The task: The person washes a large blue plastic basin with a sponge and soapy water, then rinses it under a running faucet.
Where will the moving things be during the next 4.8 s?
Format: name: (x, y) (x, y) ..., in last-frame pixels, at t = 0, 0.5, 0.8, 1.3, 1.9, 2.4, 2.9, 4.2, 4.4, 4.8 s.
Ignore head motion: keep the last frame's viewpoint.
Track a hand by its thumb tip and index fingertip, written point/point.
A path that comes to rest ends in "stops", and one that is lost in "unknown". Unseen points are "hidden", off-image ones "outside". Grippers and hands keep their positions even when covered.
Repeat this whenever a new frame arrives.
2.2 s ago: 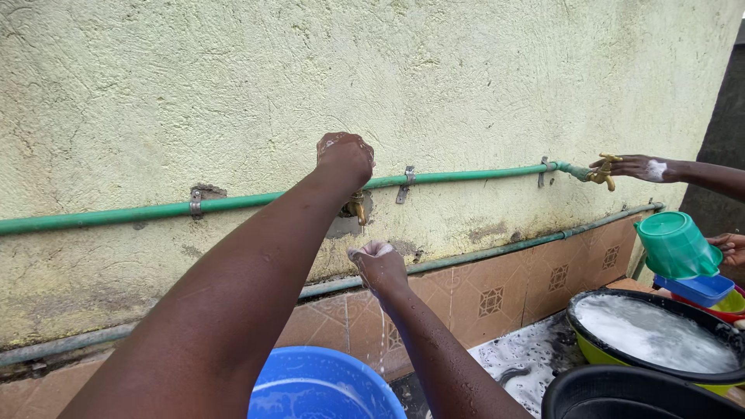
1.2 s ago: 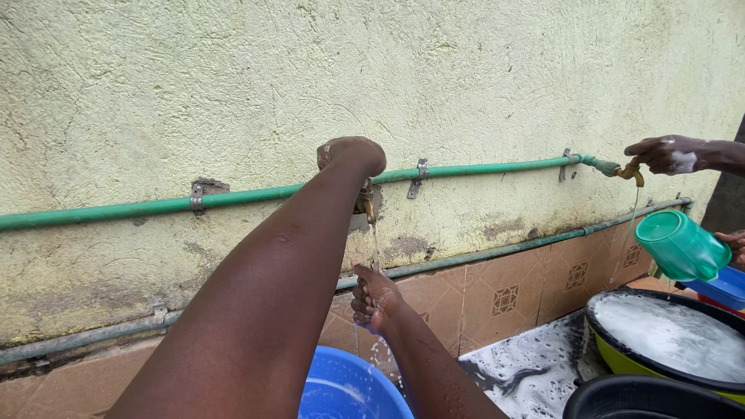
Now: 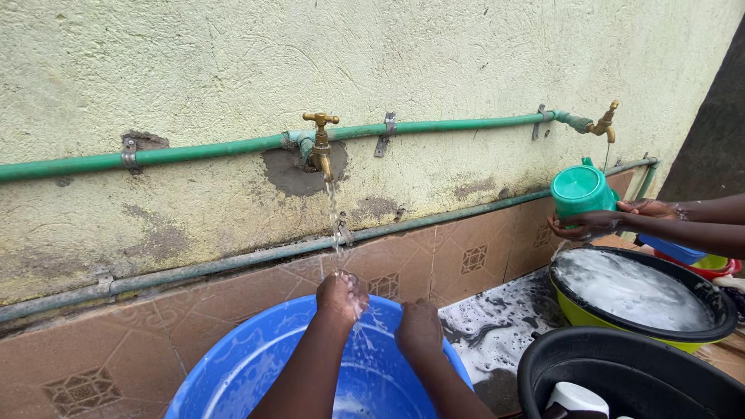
large blue plastic basin: (320, 372) (327, 388) (327, 388) outside outside (318, 408) outside outside outside (306, 406)
left hand: (351, 275)/(347, 278) (348, 273)/(358, 277) (316, 291)/(321, 291) outside outside outside outside outside outside (367, 292)/(375, 298)
right hand: (406, 320)/(403, 313) (339, 286)/(340, 293) (330, 287)/(335, 299) (367, 340)/(366, 340) (398, 352)/(409, 337) (411, 348)/(455, 341) outside (395, 352)/(407, 340) (363, 313)/(352, 318) (358, 298)/(370, 313)

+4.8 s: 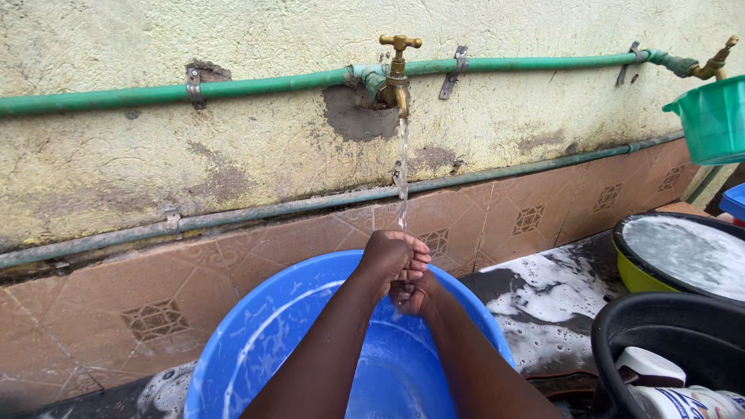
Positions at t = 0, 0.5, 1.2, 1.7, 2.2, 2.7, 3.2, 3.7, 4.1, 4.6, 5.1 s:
large blue plastic basin: (355, 355) (355, 355) (353, 383) (345, 394) (306, 386) (305, 345) (286, 350) (319, 340) (298, 341) (283, 345) (283, 339)
left hand: (415, 245)/(423, 251) (421, 222)/(419, 233) (373, 280)/(372, 278) outside (340, 307)/(316, 276) (381, 279)/(393, 256) (346, 250)/(349, 251) (396, 244)/(400, 240) (411, 238)/(412, 239) (378, 279)/(376, 264) (354, 252)/(358, 246)
right hand: (400, 253)/(413, 267) (394, 258)/(393, 265) (439, 297)/(455, 281) (468, 354)/(462, 326) (426, 314)/(412, 288) (411, 302)/(388, 274) (404, 321)/(395, 305) (430, 315)/(423, 295) (410, 308)/(403, 288) (389, 307)/(386, 292) (390, 304)/(388, 300)

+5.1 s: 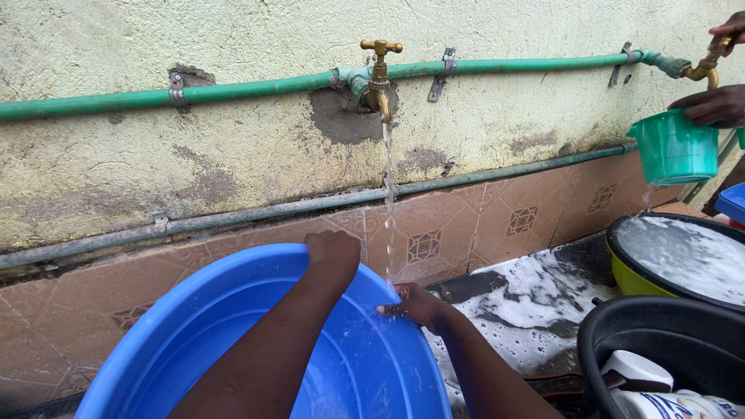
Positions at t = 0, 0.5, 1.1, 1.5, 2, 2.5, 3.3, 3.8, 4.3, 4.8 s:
large blue plastic basin: (268, 349) (293, 350) (256, 392) (217, 401) (251, 397) (246, 393) (271, 382) (275, 380) (308, 355) (314, 337)
left hand: (343, 261)/(348, 255) (350, 260)/(350, 246) (337, 265)/(339, 254) (381, 279)/(383, 275) (354, 275)/(359, 264) (325, 262)/(323, 252) (309, 251)/(303, 240) (252, 252)/(246, 247) (280, 240)/(276, 231) (424, 215)/(419, 214)
right hand: (379, 313)/(378, 309) (370, 280)/(370, 272) (393, 349)/(391, 338) (372, 338)/(371, 319) (370, 315)/(368, 299) (383, 347)/(380, 341) (389, 369)/(383, 356) (380, 331)/(372, 344) (407, 380)/(413, 367) outside

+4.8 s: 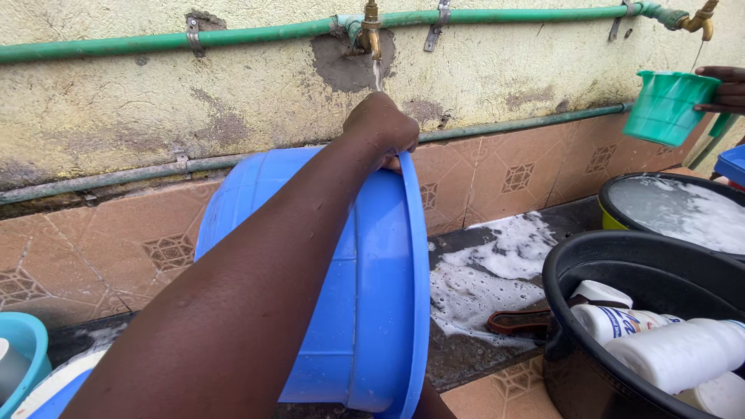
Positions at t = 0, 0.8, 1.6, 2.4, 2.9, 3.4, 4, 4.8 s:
large blue plastic basin: (320, 279) (307, 263) (317, 305) (309, 287) stops
brown scrub brush: (518, 321) (518, 321) (518, 321) (518, 321) (515, 317) (466, 280) (477, 291) (418, 267)
left hand: (405, 143)/(401, 142) (233, 158)/(213, 156) (359, 237)/(355, 239) (484, 220)/(464, 216) (504, 320)/(496, 304) (471, 312)/(458, 281) (476, 305)/(463, 288) (437, 293)/(415, 269)
right hand: (382, 357)/(387, 352) (410, 317)/(410, 317) (444, 295)/(448, 294) (477, 266)/(465, 264) (514, 309)/(514, 311) (492, 301)/(505, 294) (488, 295)/(498, 289) (472, 295)/(486, 290)

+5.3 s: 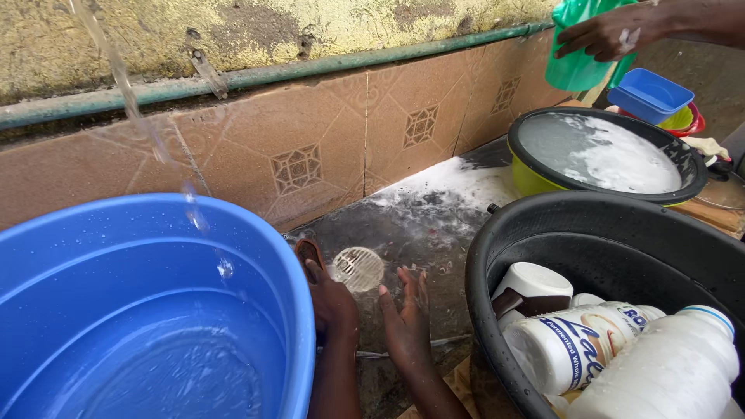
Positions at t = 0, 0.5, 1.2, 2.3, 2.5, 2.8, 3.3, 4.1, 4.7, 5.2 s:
brown scrub brush: (309, 256) (306, 258) (362, 257) (437, 297) stops
left hand: (340, 279)/(319, 256) (333, 275)/(314, 258) (369, 281)/(353, 270) (204, 194)/(217, 190) (257, 190)/(268, 188) (272, 132)/(254, 142) (231, 149)/(249, 166) (183, 276)/(185, 281) (304, 190)/(299, 212) (300, 161)/(304, 177)
right hand: (383, 286)/(402, 269) (383, 288)/(402, 272) (379, 290)/(397, 274) (284, 209)/(264, 209) (290, 216)/(273, 214) (287, 196)/(269, 193) (256, 175)/(267, 202) (249, 234)/(261, 227) (263, 165)/(243, 165) (135, 155)/(142, 173)

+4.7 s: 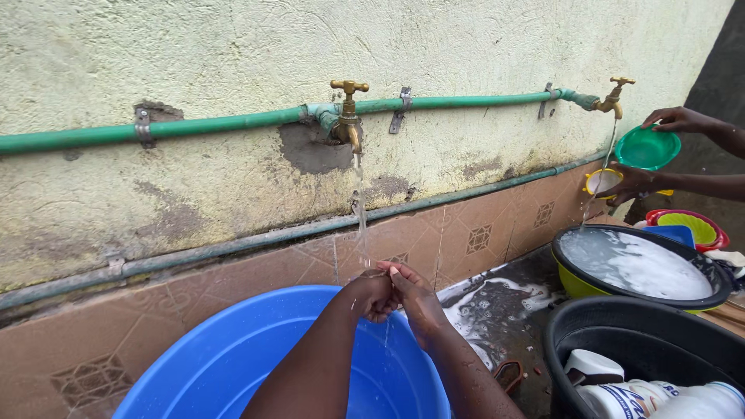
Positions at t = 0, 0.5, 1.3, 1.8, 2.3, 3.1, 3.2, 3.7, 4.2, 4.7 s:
large blue plastic basin: (291, 367) (291, 367) (267, 416) outside (351, 360) (342, 406) (370, 403) (347, 377) (343, 375) (356, 369)
left hand: (398, 284)/(397, 301) (392, 263)/(394, 274) (379, 346)/(376, 345) outside (385, 388)/(381, 392) outside outside outside outside outside/(223, 418)
right hand: (394, 269)/(378, 268) (338, 263)/(330, 272) (392, 357)/(401, 357) (451, 376)/(446, 330) (448, 348)/(437, 291) (363, 287)/(358, 260) (321, 280)/(324, 258) (452, 263)/(439, 243) (488, 331)/(455, 335) (447, 374)/(423, 377)

